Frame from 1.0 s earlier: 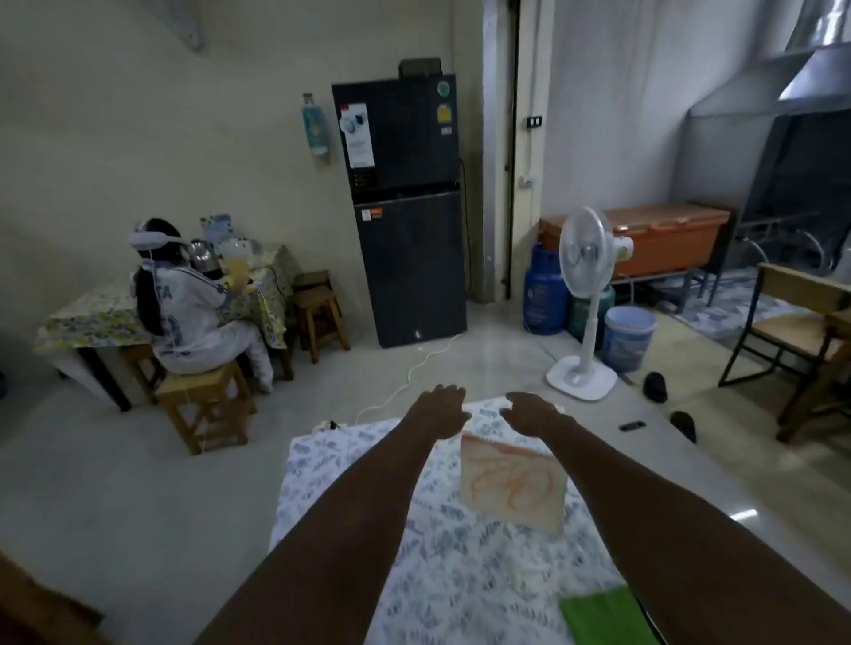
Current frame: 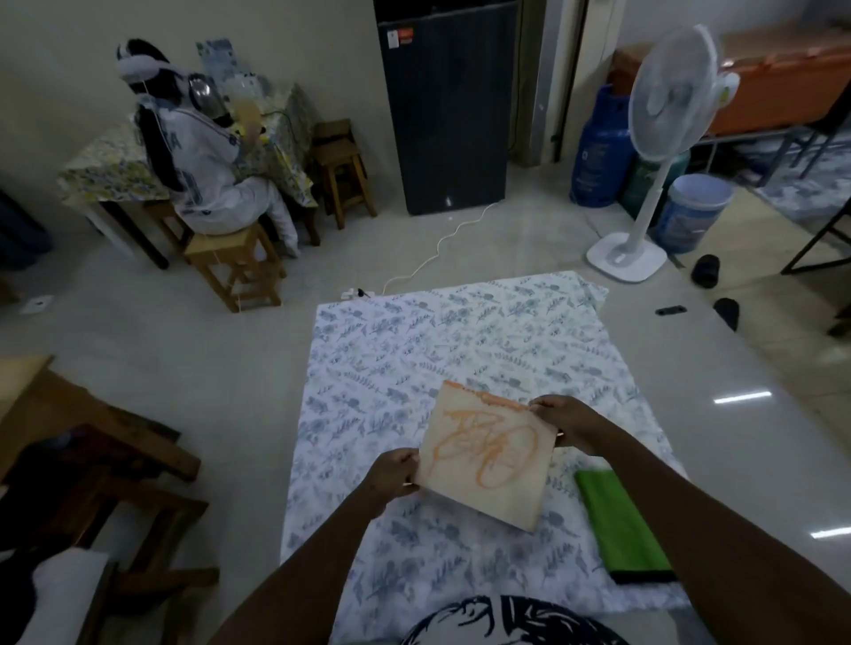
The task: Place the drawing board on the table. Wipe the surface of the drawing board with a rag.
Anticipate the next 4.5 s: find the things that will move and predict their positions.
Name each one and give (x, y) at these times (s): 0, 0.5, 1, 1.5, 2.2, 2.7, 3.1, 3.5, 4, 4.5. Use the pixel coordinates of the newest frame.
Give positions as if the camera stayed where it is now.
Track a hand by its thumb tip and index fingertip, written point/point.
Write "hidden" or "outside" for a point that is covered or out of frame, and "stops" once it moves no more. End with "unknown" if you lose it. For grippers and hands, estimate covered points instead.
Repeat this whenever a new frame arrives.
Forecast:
beige drawing board with orange edge: (487, 455) (483, 488) stops
green rag with black trim: (625, 524) (625, 524) (602, 517) (516, 533) (498, 480) (457, 510) (445, 517) (441, 506) (447, 524) (440, 519)
left hand: (414, 458)/(422, 460) (419, 516)/(425, 518) (443, 549)/(421, 487) (436, 554)/(423, 476) (433, 550)/(423, 475) (436, 550)/(409, 474) (435, 547)/(399, 473) (435, 548)/(395, 478) (433, 545)/(393, 477) (427, 538)/(393, 478)
right hand: (535, 406)/(526, 413) (578, 507)/(597, 479) (603, 486)/(590, 468) (519, 536)/(487, 509) (506, 478)/(479, 445) (469, 518)/(440, 493) (455, 530)/(430, 509) (456, 524)/(427, 505) (453, 531)/(428, 511) (456, 532)/(424, 507)

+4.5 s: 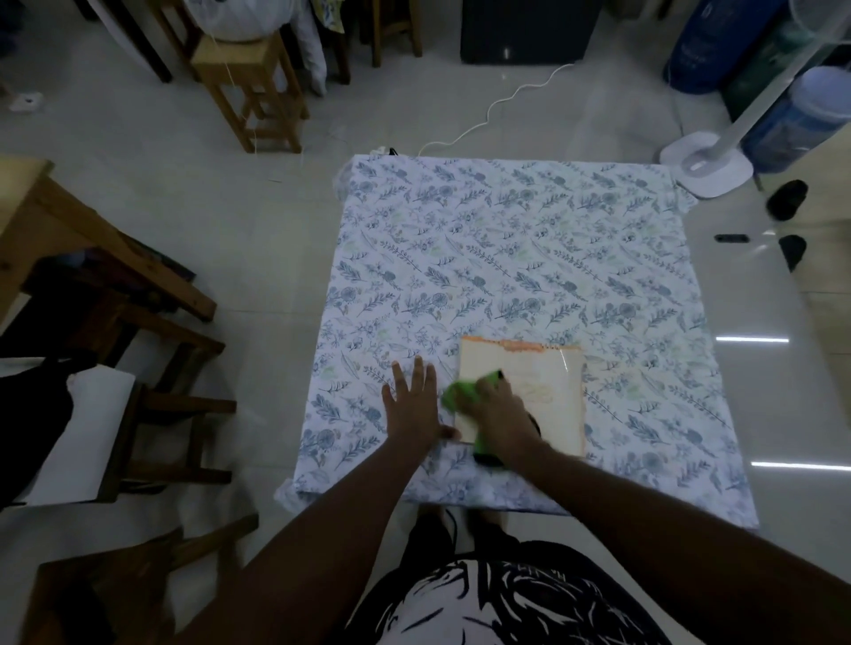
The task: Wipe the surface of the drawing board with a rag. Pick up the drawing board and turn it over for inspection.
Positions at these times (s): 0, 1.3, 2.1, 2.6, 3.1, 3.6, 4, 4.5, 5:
beige drawing board with orange edge: (520, 395) (525, 397) (522, 396) (521, 394) (524, 396) (520, 401) (538, 357) (540, 352) (502, 267)
green rag with black trim: (479, 414) (606, 412) (534, 457) (520, 452) (696, 447) (730, 473) stops
left hand: (452, 423)/(425, 362) (457, 424)/(465, 372) (463, 434)/(437, 359) (464, 439)/(437, 365) (492, 423)/(469, 378) (471, 391)/(455, 386) (481, 333)/(473, 325) (473, 300)/(472, 333) (441, 201)/(436, 239)
right hand: (482, 423)/(454, 395) (576, 384)/(560, 344) (492, 441)/(467, 421) (499, 436)/(468, 416) (628, 422)/(630, 383) (569, 398)/(578, 404) (623, 327)/(595, 343) (627, 309)/(605, 342) (574, 212)/(553, 233)

